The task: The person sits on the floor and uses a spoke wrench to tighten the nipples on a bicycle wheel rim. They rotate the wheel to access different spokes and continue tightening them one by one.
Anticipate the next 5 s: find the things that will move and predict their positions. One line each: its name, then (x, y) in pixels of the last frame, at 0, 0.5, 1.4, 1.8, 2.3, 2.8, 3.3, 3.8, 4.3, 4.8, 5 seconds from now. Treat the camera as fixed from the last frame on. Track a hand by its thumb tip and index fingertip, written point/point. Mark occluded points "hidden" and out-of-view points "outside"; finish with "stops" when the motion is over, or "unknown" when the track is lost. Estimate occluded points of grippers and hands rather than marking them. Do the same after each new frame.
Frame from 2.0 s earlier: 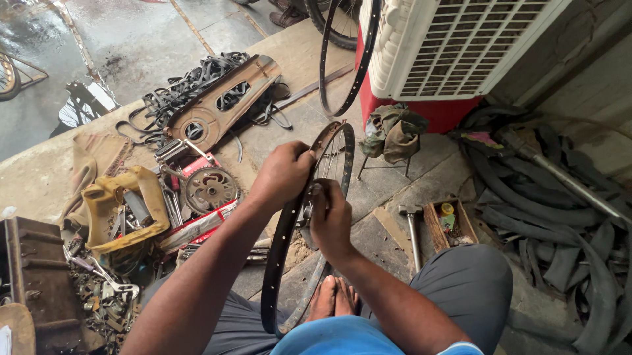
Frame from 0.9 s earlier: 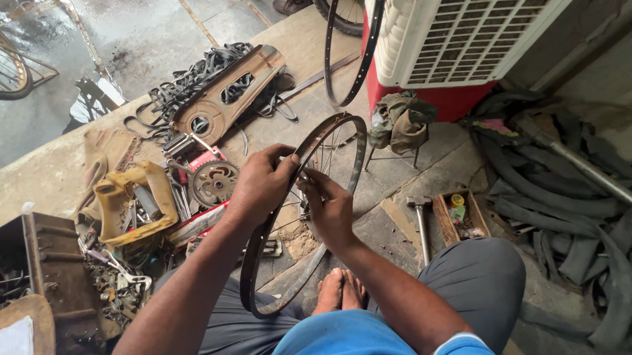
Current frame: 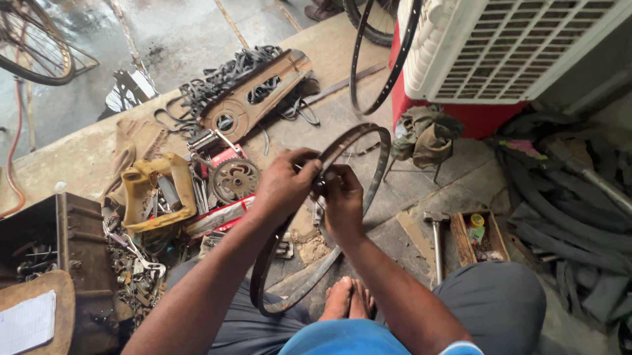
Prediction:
small round metal spoke wrench: (322, 181) (322, 172) (330, 177) (336, 181) hidden hidden hidden hidden (337, 186) (343, 194) (344, 193)
left hand: (317, 162)/(316, 156) (313, 153)/(313, 151) (321, 157)/(321, 159) (327, 161)/(327, 155) (329, 162)/(330, 153) (332, 169)/(336, 158) (332, 168)/(329, 163) (331, 187)/(330, 170) (331, 179)/(329, 166) (334, 162)/(327, 162) (333, 169)/(329, 158)
right hand: (327, 173)/(325, 174) (315, 182)/(330, 169) (324, 184)/(329, 170) (343, 168)/(337, 166) (340, 169)/(331, 168) (346, 171)/(339, 171) (339, 177)/(335, 179) (338, 181)/(329, 174) (340, 180)/(348, 174) (330, 193)/(335, 188) (333, 191)/(338, 187)

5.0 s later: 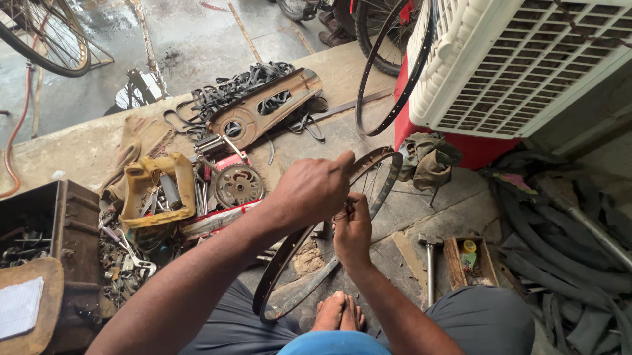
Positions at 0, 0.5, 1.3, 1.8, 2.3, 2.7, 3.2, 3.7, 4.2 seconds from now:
small round metal spoke wrench: (346, 207) (349, 206) (345, 208) (345, 206) (345, 206) (343, 202) (346, 200) (379, 202) (343, 191)
left hand: (340, 181)/(337, 170) (351, 183)/(342, 171) (350, 166)/(349, 162) (353, 171)/(345, 165) (357, 173)/(345, 163) (352, 159)/(348, 152) (330, 178)/(323, 170) (344, 185)/(343, 184) (324, 163)/(320, 169)
right hand: (335, 204)/(340, 201) (336, 202)/(340, 200) (332, 203)/(337, 201) (332, 203)/(336, 201) (333, 202)/(337, 199) (331, 202)/(336, 198) (335, 198)/(341, 195) (370, 206)/(373, 204) (336, 198)/(346, 188)

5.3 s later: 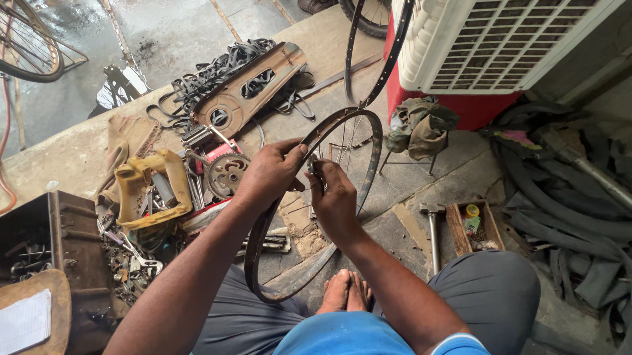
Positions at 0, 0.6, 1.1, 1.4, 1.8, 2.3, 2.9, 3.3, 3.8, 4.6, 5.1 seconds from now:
rusty bicycle wheel rim with hub and spokes: (313, 205) (315, 207) (320, 210) (316, 208) (314, 208) (314, 208) (316, 210) (315, 211) (316, 210) (323, 212) (323, 217)
small round metal spoke wrench: (314, 166) (312, 165) (322, 167) (321, 164) (320, 169) (314, 165) (313, 163) (317, 165) (314, 163) (331, 166) (335, 175)
left hand: (306, 147)/(306, 146) (307, 148)/(307, 144) (315, 147)/(312, 142) (307, 146)/(305, 142) (306, 146)/(303, 142) (306, 145)/(303, 142) (307, 147)/(304, 143) (305, 147)/(305, 143) (305, 141)/(305, 143) (320, 150)/(319, 145) (323, 161)/(320, 157)
right hand: (307, 172)/(314, 164) (307, 170)/(317, 163) (314, 168)/(324, 163) (312, 172)/(323, 166) (305, 175)/(320, 168) (307, 168)/(315, 168) (312, 168)/(316, 165) (319, 162)/(321, 153) (305, 174)/(319, 153) (337, 155)/(329, 159) (332, 173)/(329, 175)

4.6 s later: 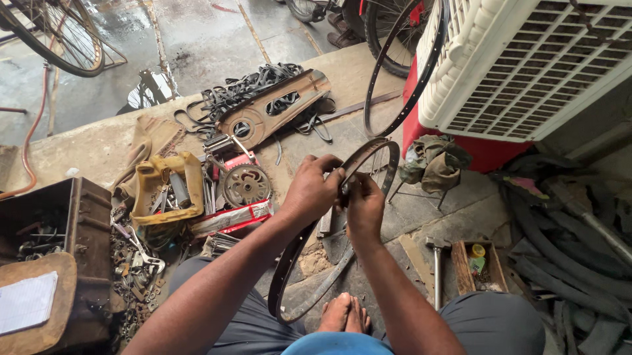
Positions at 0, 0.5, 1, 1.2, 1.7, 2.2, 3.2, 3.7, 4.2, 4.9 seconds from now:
rusty bicycle wheel rim with hub and spokes: (334, 231) (335, 236) (340, 240) (344, 241) (353, 241) (349, 242) (325, 232) (320, 234) (331, 231) (338, 243)
small round metal spoke wrench: (347, 188) (351, 196) (365, 205) (370, 209) (386, 218) (385, 209) (359, 179) (343, 178) (363, 172) (420, 185)
left hand: (340, 171)/(338, 167) (342, 182)/(339, 177) (358, 193)/(354, 185) (364, 196)/(361, 187) (377, 202)/(373, 192) (373, 200)/(369, 191) (355, 231)/(359, 223) (366, 302)/(366, 295) (371, 329)/(363, 314) (367, 200)/(361, 203)
right hand: (354, 178)/(345, 181) (348, 194)/(345, 196) (367, 201)/(374, 198) (374, 201)/(381, 197) (382, 207)/(395, 203) (380, 204)/(393, 201) (362, 179)/(362, 171) (350, 178)/(344, 159) (370, 173)/(366, 153) (422, 182)/(424, 184)

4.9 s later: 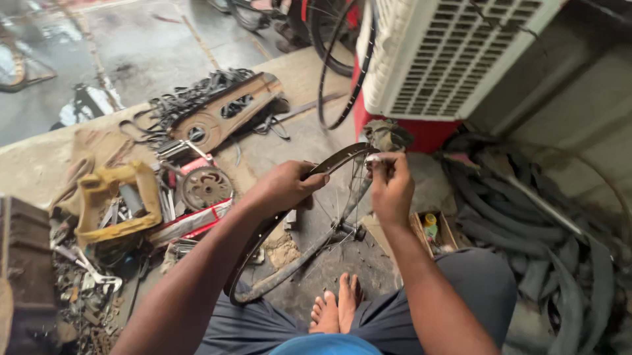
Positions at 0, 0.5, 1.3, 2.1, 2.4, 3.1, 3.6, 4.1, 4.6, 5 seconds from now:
rusty bicycle wheel rim with hub and spokes: (304, 223) (320, 212) (330, 217) (314, 213) (303, 208) (298, 202) (294, 202) stops
small round metal spoke wrench: (372, 161) (377, 184) (364, 192) (344, 171) (326, 168) (301, 173) (318, 167) (364, 162) stops
left hand: (327, 178)/(322, 183) (293, 230)/(277, 231) (362, 179)/(355, 147) (330, 182)/(331, 149) (306, 184)/(313, 152) (282, 186)/(290, 149) (273, 185)/(281, 150) (262, 183)/(269, 151) stops
right hand: (374, 158)/(376, 159) (382, 180)/(378, 178) (361, 197)/(362, 191) (342, 179)/(346, 170) (325, 175)/(333, 166) (292, 182)/(302, 172) (309, 177)/(316, 166) (356, 175)/(363, 163) stops

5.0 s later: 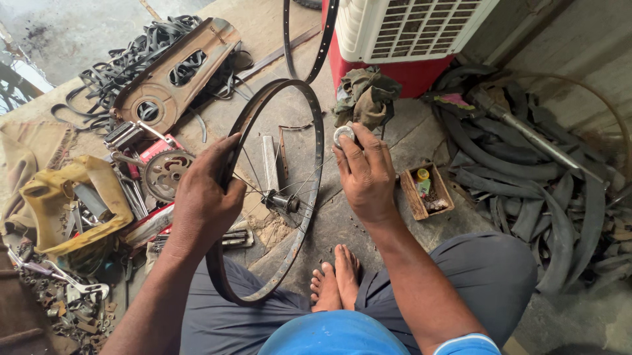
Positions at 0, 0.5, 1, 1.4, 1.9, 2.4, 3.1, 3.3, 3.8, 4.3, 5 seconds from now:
rusty bicycle wheel rim with hub and spokes: (267, 191) (273, 193) (275, 193) (276, 196) (283, 197) (287, 199) (288, 200) (289, 200) (299, 202) (306, 193) (309, 202)
small round metal spoke wrench: (344, 136) (277, 157) (265, 159) (268, 150) (282, 152) (293, 154) hidden hidden hidden hidden hidden
left hand: (232, 180)/(234, 138) (248, 180)/(249, 135) (258, 177)/(254, 136) (260, 178)/(258, 135) (274, 180)/(268, 138) (282, 169)/(264, 136) (283, 177)/(272, 140) (286, 178)/(274, 143) (310, 229)/(288, 197) (341, 200)/(336, 180) (345, 218)/(331, 203)
right hand: (334, 150)/(341, 136) (268, 168)/(279, 157) (257, 170)/(265, 156) (260, 160)/(269, 153) (287, 143)/(286, 140) (288, 159)/(297, 145) (303, 147)/(288, 147) (307, 147)/(290, 147) (290, 164)/(275, 161) (315, 151)/(302, 149) (321, 151)/(303, 167)

